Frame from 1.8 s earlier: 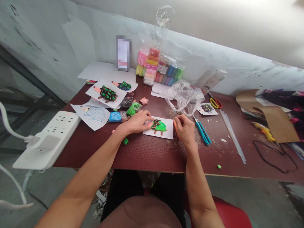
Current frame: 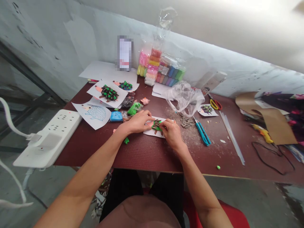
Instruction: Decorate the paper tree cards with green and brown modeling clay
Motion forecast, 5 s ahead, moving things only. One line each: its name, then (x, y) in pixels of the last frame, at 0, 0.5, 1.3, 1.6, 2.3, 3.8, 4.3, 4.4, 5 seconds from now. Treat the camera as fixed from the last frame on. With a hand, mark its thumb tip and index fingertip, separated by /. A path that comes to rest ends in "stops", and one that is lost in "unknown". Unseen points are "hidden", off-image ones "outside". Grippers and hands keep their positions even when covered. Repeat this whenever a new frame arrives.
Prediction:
small brown sunflower seed: hidden hidden (165, 127) (160, 127) (158, 127) hidden hidden hidden hidden
small brown sunflower seed: hidden hidden hidden hidden hidden (179, 121) (160, 129) stops
right hand: (160, 125)/(158, 129) (184, 124)/(180, 123) (166, 127)/(166, 129) (162, 127)/(159, 129) (159, 125)/(158, 131) (179, 120)/(178, 123) (161, 129)/(159, 131) stops

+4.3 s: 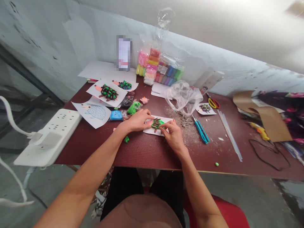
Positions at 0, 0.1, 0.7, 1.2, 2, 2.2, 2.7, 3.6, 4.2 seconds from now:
left hand: (150, 124)/(155, 121) (151, 124)/(155, 122) (150, 124)/(154, 122) (150, 124)/(155, 120) (149, 120)/(155, 117) (148, 117)/(154, 117) (149, 118)/(153, 117) (150, 114)/(151, 117) (150, 115)/(151, 117)
right hand: (161, 127)/(158, 130) (160, 127)/(157, 129) (159, 127)/(156, 130) (168, 125)/(166, 127) (184, 118)/(183, 118) (184, 117)/(182, 118) (183, 118)/(181, 118) (182, 113)/(181, 114) (181, 113)/(179, 115)

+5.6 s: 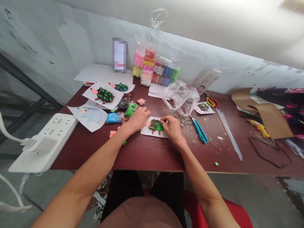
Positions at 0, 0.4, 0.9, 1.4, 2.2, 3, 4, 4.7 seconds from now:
small brown sunflower seed: hidden hidden hidden hidden (169, 120) (160, 123) hidden hidden
right hand: (161, 121)/(159, 122) (161, 122)/(159, 123) (164, 119)/(161, 118) (176, 112)/(172, 113) (171, 120)/(167, 120) (162, 123)/(160, 124) (169, 118)/(166, 119) (179, 117)/(177, 118)

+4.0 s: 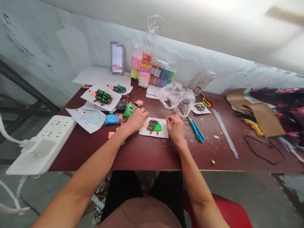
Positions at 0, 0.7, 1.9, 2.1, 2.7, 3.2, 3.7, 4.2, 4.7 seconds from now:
small brown sunflower seed: hidden hidden hidden hidden hidden hidden hidden (176, 119) (161, 127)
right hand: (167, 118)/(164, 119) (176, 118)/(174, 118) (160, 125)/(159, 127) (160, 125)/(158, 127) (158, 125)/(157, 128) (179, 118)/(177, 119) (177, 119)/(176, 120) (176, 120)/(175, 121) (162, 127)/(162, 129)

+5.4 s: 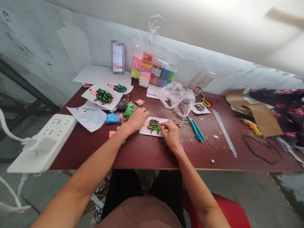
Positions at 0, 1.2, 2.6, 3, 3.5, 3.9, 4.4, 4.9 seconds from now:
right hand: (160, 126)/(158, 127) (175, 118)/(175, 120) (160, 128)/(158, 131) (159, 127)/(157, 130) (158, 127)/(156, 130) (178, 123)/(176, 122) (180, 120)/(178, 120) (161, 131)/(159, 131)

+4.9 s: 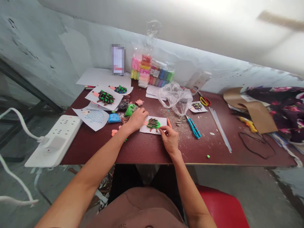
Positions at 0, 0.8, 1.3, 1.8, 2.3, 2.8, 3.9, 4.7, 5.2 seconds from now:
small brown sunflower seed: hidden hidden hidden hidden hidden (166, 118) (152, 117) (151, 118) hidden
right hand: (160, 129)/(158, 129) (158, 127)/(155, 128) (157, 127)/(155, 129) (156, 128)/(154, 129) (178, 120)/(175, 120) (167, 119)/(165, 120) (154, 117)/(151, 117) (153, 117)/(151, 119) (162, 114)/(158, 113)

